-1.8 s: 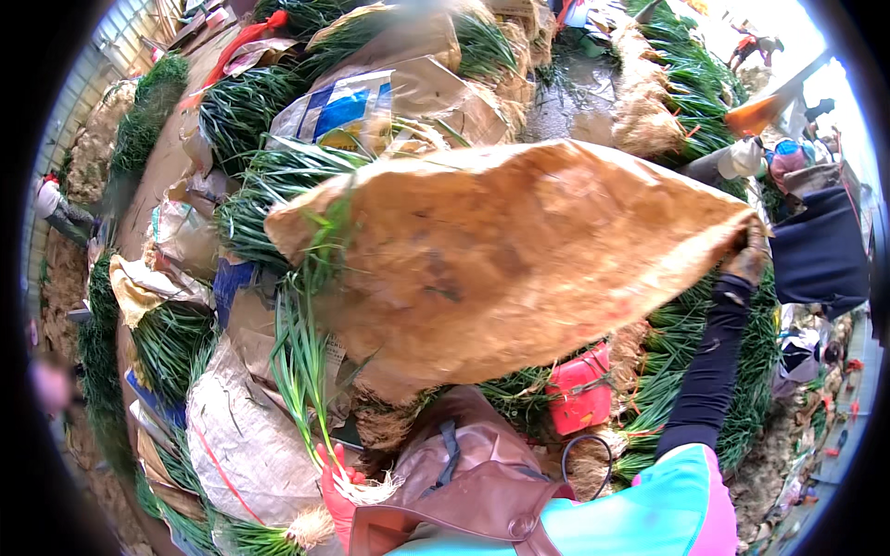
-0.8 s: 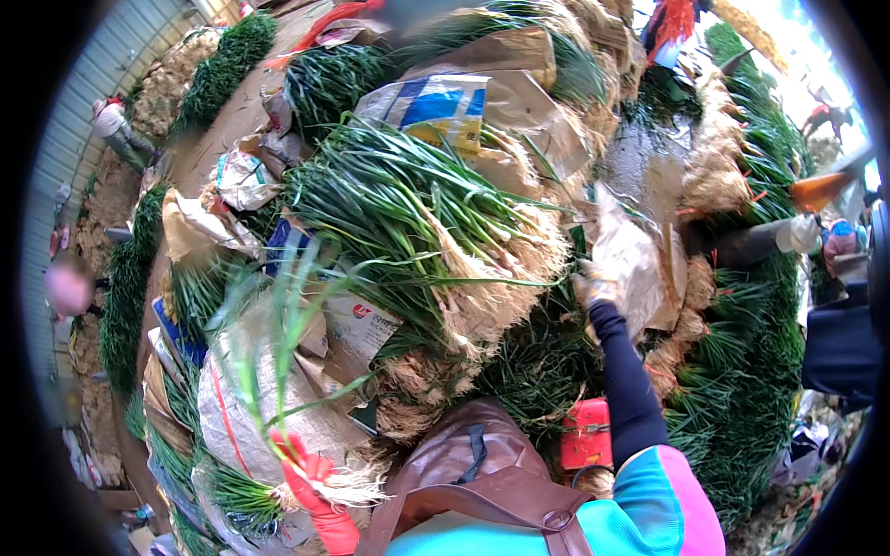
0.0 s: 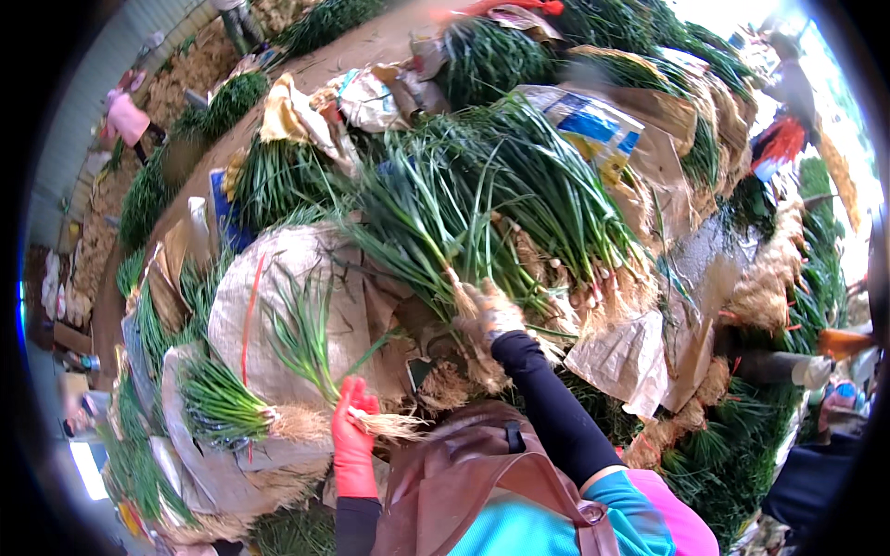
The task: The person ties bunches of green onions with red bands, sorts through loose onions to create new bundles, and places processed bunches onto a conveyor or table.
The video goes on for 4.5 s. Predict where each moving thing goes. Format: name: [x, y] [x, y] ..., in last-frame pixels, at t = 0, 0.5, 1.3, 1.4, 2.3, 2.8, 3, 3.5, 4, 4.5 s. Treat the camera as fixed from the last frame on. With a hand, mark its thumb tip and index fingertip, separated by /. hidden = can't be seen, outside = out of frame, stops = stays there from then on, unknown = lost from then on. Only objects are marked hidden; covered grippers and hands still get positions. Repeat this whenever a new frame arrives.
untied bunch of green onions: [317, 364] [353, 354] [365, 364] [363, 366] [366, 361] [359, 358] [360, 346] [347, 345] [363, 346] [367, 347]
left hand: [341, 395]/[344, 379] [379, 387]/[399, 378] [393, 400]/[407, 410] [393, 405]/[408, 415] [395, 405]/[407, 400] [374, 419]/[385, 411] [371, 413]/[380, 405] [366, 388]/[371, 370] [387, 385]/[399, 382] [395, 400]/[404, 400]
right hand: [466, 319]/[470, 280] [438, 300]/[448, 300] [429, 382]/[434, 377] [427, 380]/[436, 375] [472, 396]/[473, 390] [371, 379]/[358, 380] [371, 379]/[368, 385] [456, 345]/[460, 334] [429, 382]/[430, 369] [414, 382]/[423, 380]

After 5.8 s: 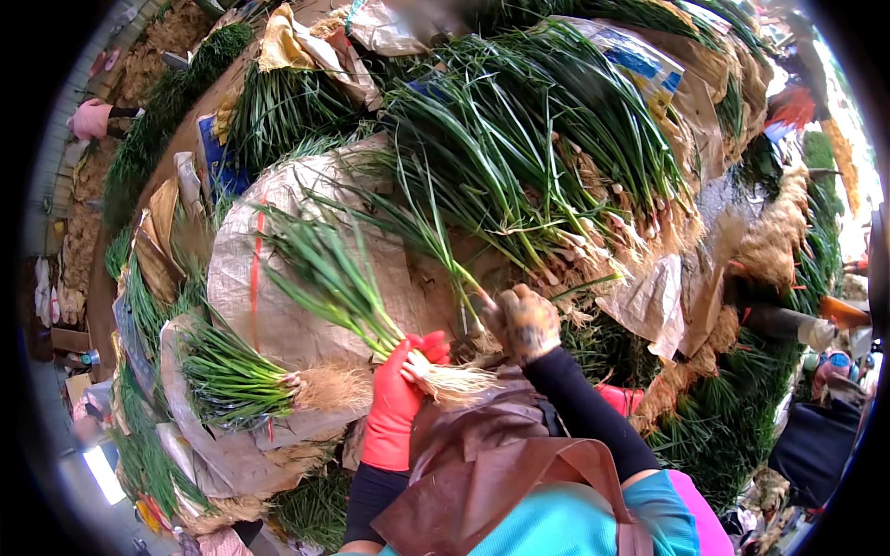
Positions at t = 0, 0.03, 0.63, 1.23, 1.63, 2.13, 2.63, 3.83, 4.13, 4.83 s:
untied bunch of green onions: [359, 306] [364, 305] [399, 287] [414, 286] [403, 289] [407, 302] [426, 293] [387, 288] [317, 234] [428, 287]
left hand: [410, 341]/[424, 339] [418, 342]/[433, 339] [432, 338]/[443, 341] [455, 334]/[472, 325] [406, 346]/[420, 342] [452, 358]/[467, 351] [467, 350]/[472, 352] [374, 330]/[404, 310] [327, 298]/[334, 256] [461, 348]/[478, 341]
right hand: [490, 321]/[499, 313] [490, 328]/[498, 318] [469, 308]/[472, 313] [508, 337]/[512, 327] [498, 301]/[497, 289] [451, 349]/[455, 322] [453, 356]/[458, 332] [481, 270]/[480, 267] [516, 263]/[524, 249] [488, 321]/[493, 322]

